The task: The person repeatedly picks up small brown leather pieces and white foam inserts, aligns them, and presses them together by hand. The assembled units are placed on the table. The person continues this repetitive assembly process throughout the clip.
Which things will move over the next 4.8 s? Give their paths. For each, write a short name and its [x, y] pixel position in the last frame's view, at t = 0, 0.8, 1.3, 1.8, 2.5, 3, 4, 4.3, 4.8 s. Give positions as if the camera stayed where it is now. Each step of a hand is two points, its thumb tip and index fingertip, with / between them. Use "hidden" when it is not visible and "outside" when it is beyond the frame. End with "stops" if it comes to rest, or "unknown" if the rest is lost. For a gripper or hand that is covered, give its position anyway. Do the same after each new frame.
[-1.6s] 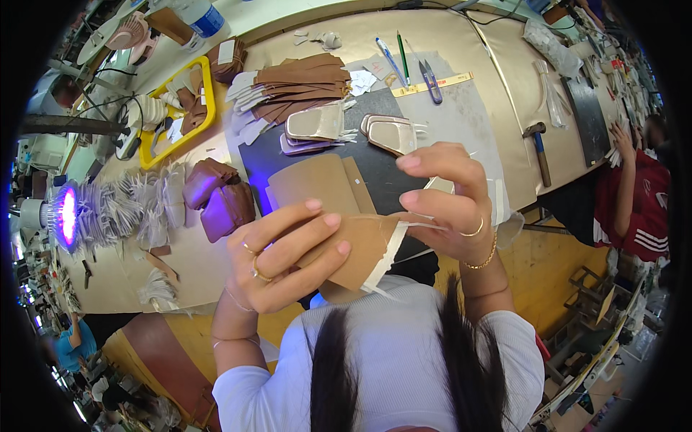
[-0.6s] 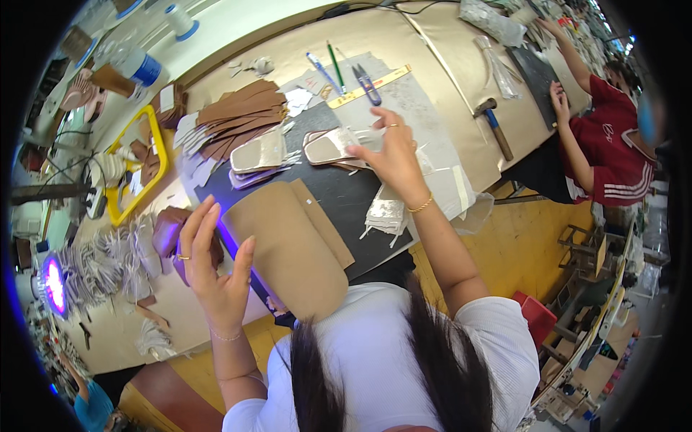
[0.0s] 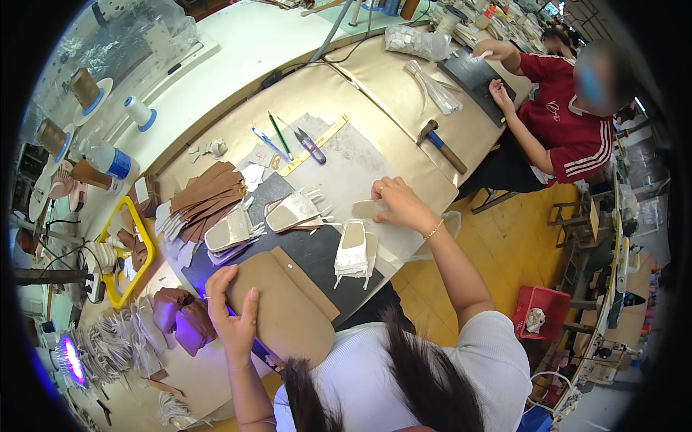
white foam insert: [371, 210] [224, 305] [267, 312] [273, 269] [263, 274] [262, 275] [257, 282] [264, 275] [266, 271]
left hand: [253, 290]/[235, 271] [134, 330]/[123, 324] [143, 324]/[133, 318] [164, 319]/[156, 311] [158, 318]/[148, 313] [158, 315]/[153, 316] [145, 312]/[145, 320] [144, 306]/[146, 314] [147, 300]/[146, 307]
right hand: [382, 215]/[376, 199] [248, 300]/[231, 289] [273, 325]/[264, 302] [287, 284]/[279, 261] [280, 285]/[270, 261] [279, 286]/[271, 260] [273, 293]/[265, 266] [279, 283]/[271, 258] [282, 281]/[273, 256]

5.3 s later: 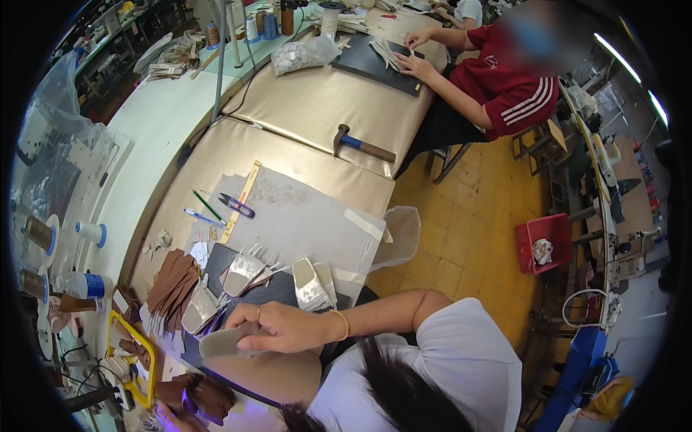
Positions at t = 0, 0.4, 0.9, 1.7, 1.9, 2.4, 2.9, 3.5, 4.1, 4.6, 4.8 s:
white foam insert: [228, 342] [225, 329] [225, 322] [219, 344] [220, 341] [219, 340] [220, 341] [222, 339] [223, 338] [218, 346] [223, 350]
small brown leather piece: hidden [206, 399] [264, 380] stops
left hand: [164, 394]/[161, 397] [182, 413]/[177, 407] [243, 388]/[246, 393] [243, 388]/[247, 394] [244, 387]/[247, 393] [243, 386]/[246, 393] [243, 387]/[247, 393] [243, 387]/[247, 392] [247, 384]/[251, 389] stops
right hand: [243, 346]/[232, 331] [241, 328]/[231, 319] [243, 321]/[226, 307] [239, 338]/[231, 325] [240, 337]/[232, 324] [241, 335]/[230, 323] [242, 335]/[231, 324] [243, 334]/[232, 322] [243, 333]/[232, 322] [238, 343]/[233, 335] [243, 349]/[236, 342]

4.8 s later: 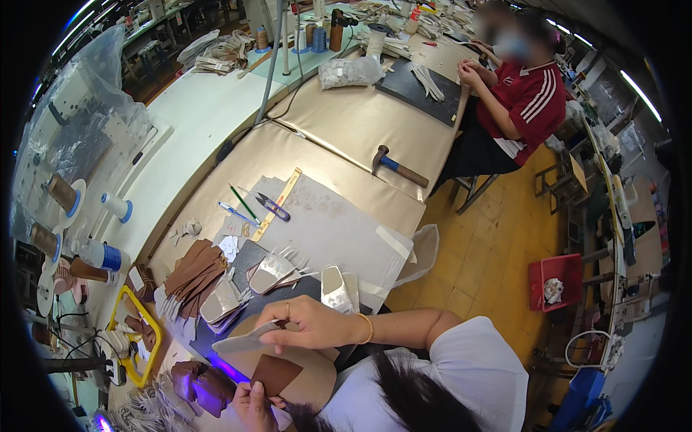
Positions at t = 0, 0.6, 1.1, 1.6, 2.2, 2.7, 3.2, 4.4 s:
white foam insert: [245, 340] [243, 343] [260, 355] [283, 402] [290, 419] [294, 416] [305, 308] [306, 346]
small brown leather piece: [275, 375] [274, 373] [280, 375] [270, 376] [270, 369] [271, 366] [282, 369] [268, 360]
left hand: [259, 382]/[262, 388] [256, 382]/[257, 387] [263, 383]/[264, 388] [265, 382]/[264, 388] [264, 383]/[263, 381] [262, 381]/[259, 383] [269, 381]/[272, 384] [261, 377]/[277, 383]
right hand: [267, 342]/[260, 334] [264, 345]/[253, 336] [272, 352]/[265, 344] [284, 391]/[277, 386] [289, 421]/[283, 421] [295, 417]/[277, 419] [285, 314]/[285, 305] [280, 356]/[286, 348]

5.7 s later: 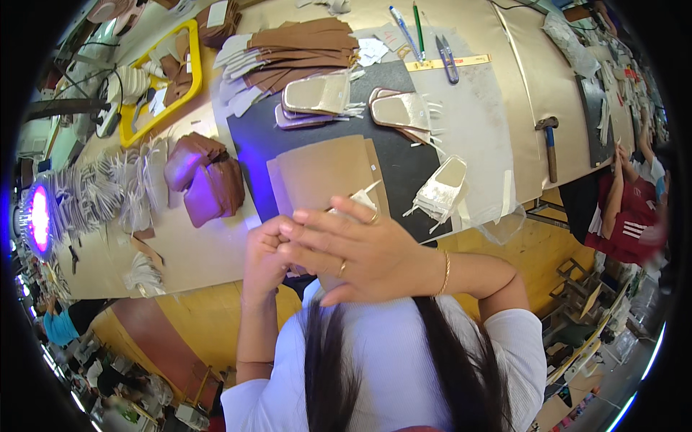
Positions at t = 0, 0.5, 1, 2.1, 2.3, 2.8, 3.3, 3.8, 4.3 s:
white foam insert: [344, 213] [339, 225] [399, 110] stops
small brown leather piece: hidden [328, 210] [396, 127] hidden hidden hidden hidden hidden hidden
stack of white foam inserts: [441, 188] [441, 188] [441, 188] [475, 126] [475, 129] stops
small brown leather piece: hidden hidden hidden hidden hidden hidden [184, 165] [185, 176] [336, 226]
left hand: [300, 232]/[299, 237] [302, 238]/[297, 240] [188, 191]/[189, 190] [154, 179]/[143, 172] [164, 174]/[158, 165] [165, 172]/[161, 170] [169, 169]/[165, 174] [174, 188]/[170, 192] [309, 214]/[303, 212]
right hand: [327, 302]/[288, 251] [400, 240]/[396, 162] [420, 102]/[431, 82] [477, 139]/[485, 121] [477, 141]/[483, 126] [477, 141]/[485, 131] [479, 147]/[489, 144] [489, 192]/[502, 181] [512, 144]/[507, 138]

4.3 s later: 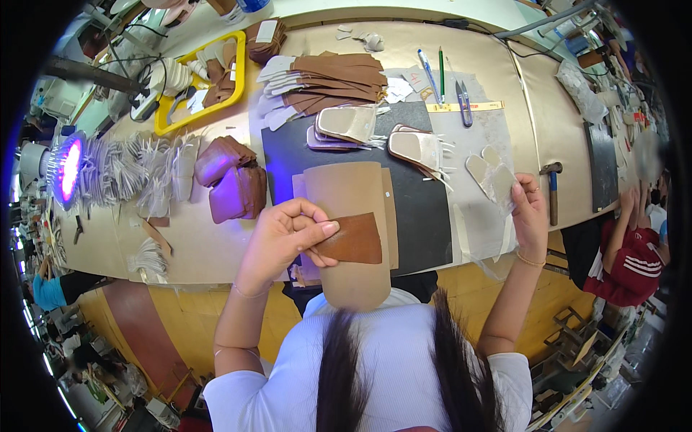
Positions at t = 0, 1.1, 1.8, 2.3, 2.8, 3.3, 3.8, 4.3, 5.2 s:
white foam insert: [504, 187] [379, 244] [369, 245] [364, 241] [346, 241] [373, 232] [416, 149] stops
small brown leather piece: [350, 239] [337, 226] [353, 222] [334, 225] [331, 225] [378, 216] hidden hidden hidden
left hand: [328, 223]/[323, 222] [318, 214]/[324, 239] [332, 238]/[327, 241] [329, 236]/[326, 239] [321, 237]/[317, 236] [341, 236]/[341, 226] [208, 169]/[201, 154] [201, 171]/[194, 165] [232, 169]/[219, 169]
right hand: [515, 186]/[511, 180] [364, 234]/[366, 225] [379, 235]/[384, 200] [351, 284]/[341, 238] [353, 286]/[338, 217] [396, 229]/[409, 177] [435, 140]/[450, 118] [499, 182]/[507, 169] [497, 184]/[500, 164]

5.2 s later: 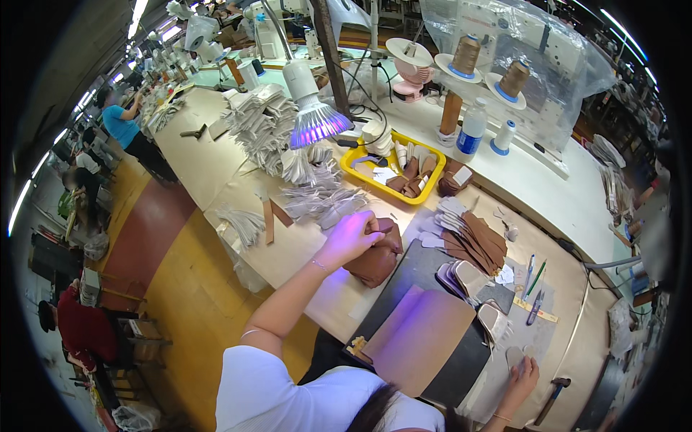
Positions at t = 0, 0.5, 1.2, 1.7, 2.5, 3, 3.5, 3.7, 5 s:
white foam insert: hidden [527, 355] [498, 357] [437, 349] [432, 346] [437, 344] [429, 339] [430, 343] hidden
small brown leather piece: [383, 228] [438, 335] [427, 340] [434, 329] [435, 330] [434, 328] [433, 325] [432, 330] hidden
left hand: [381, 240]/[373, 232] [435, 321]/[427, 317] [419, 321]/[408, 330] [425, 312]/[411, 335] [415, 335]/[409, 335] [406, 331]/[407, 330] [407, 329]/[405, 328] [412, 332]/[411, 331] [353, 214]/[353, 207]
right hand: [517, 373]/[529, 359] [514, 371]/[523, 364] [507, 358]/[509, 354] [447, 343]/[451, 341] [449, 344]/[466, 323] [376, 376]/[397, 329] [434, 367]/[465, 323] [460, 362]/[487, 328] [520, 372]/[530, 364]

